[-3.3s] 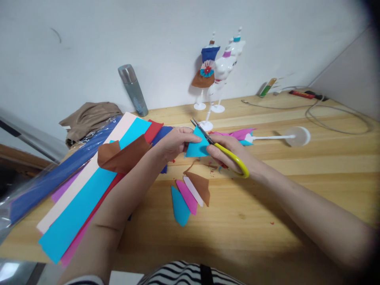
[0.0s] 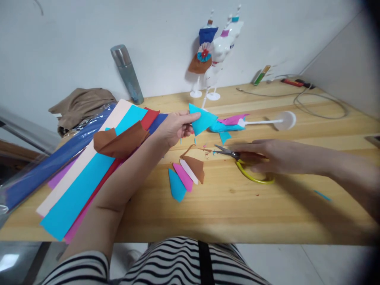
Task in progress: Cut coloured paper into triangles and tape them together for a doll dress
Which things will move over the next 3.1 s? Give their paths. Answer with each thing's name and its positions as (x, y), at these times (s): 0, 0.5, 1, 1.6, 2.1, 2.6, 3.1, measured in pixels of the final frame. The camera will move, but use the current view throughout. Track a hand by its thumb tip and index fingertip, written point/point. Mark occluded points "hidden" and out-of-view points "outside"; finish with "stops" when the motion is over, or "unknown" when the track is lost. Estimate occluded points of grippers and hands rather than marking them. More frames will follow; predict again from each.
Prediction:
turquoise paper triangle: (202, 120) (204, 123) (204, 122) (202, 142) (200, 157) (200, 161) (203, 161)
left hand: (202, 113)/(198, 120) (204, 119)/(201, 124) (201, 118)/(198, 124) (198, 130)/(197, 133) (192, 131)/(190, 138) (193, 136)/(191, 141) (193, 138)/(190, 145)
right hand: (248, 161)/(236, 152) (200, 126)/(207, 132) (210, 121)/(208, 130) (202, 144)/(212, 145) (200, 160)/(209, 159) (201, 163)/(211, 165) (200, 156)/(213, 164)

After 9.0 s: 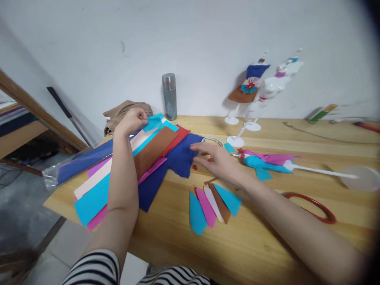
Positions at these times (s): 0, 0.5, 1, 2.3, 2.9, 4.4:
turquoise paper square: (153, 123) (221, 130) (224, 131) (223, 142) (220, 129) (218, 136)
left hand: (146, 125)/(146, 123) (215, 133)/(206, 130) (225, 131)/(218, 126) (230, 139)/(216, 144) (226, 133)/(217, 134) (220, 128)/(218, 133)
right hand: (193, 157)/(187, 152) (216, 132)/(221, 116) (218, 133)/(228, 136) (226, 133)/(237, 137) (233, 119)/(237, 130) (234, 132)/(229, 128)

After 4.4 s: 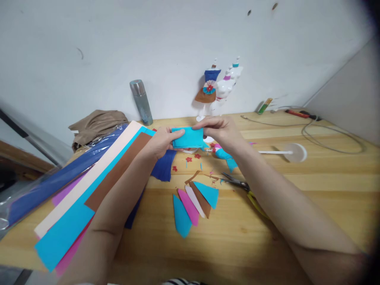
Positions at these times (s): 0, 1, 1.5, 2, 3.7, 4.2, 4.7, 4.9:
scissors with red and yellow handles: (251, 192) (251, 192) (251, 192) (251, 192) (251, 192) (254, 192) (268, 191) (269, 171)
turquoise paper square: (188, 138) (223, 134) (283, 125) (265, 146) stops
dark blue paper sheet: (162, 166) (162, 166) (162, 166) (162, 166) (162, 166) (162, 166) (154, 171) (148, 166)
left hand: (189, 130)/(188, 135) (182, 130)/(180, 136) (160, 122)/(157, 135) (175, 155)/(166, 154) (153, 145)/(151, 146) (168, 149)/(162, 153) (170, 157)/(168, 158) (164, 146)/(159, 148)
right hand: (200, 132)/(196, 129) (224, 125)/(231, 130) (296, 117)/(293, 121) unknown

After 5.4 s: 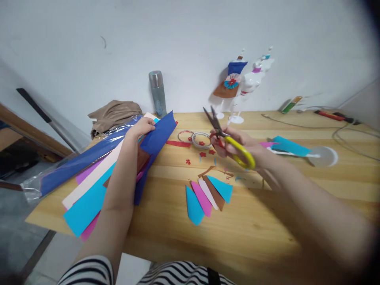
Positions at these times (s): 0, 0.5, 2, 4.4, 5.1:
scissors with red and yellow handles: (227, 140) (194, 121) (186, 118) (178, 202) (184, 203)
dark blue paper sheet: (154, 142) (153, 143) (154, 140) hidden (139, 143)
left hand: (154, 131)/(154, 129) (161, 128)/(156, 127) (160, 128)/(156, 129) unknown
right hand: (218, 149)/(216, 135) (189, 123)/(195, 121) (184, 121)/(189, 121) (170, 173)/(166, 202) (176, 174)/(166, 201)

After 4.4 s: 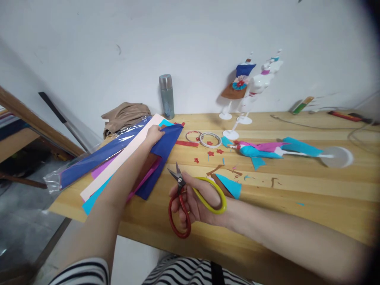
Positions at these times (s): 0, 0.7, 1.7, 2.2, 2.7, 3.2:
scissors with red and yellow handles: (189, 196) (202, 197) (216, 193) (226, 190) stops
dark blue paper sheet: hidden (149, 142) (164, 150) (158, 171) (156, 151) (153, 168)
right hand: (181, 169)/(177, 196) (187, 169)/(178, 195) (189, 163)/(178, 190) (195, 159)/(179, 185) (196, 161)/(184, 188) (194, 163)/(183, 187)

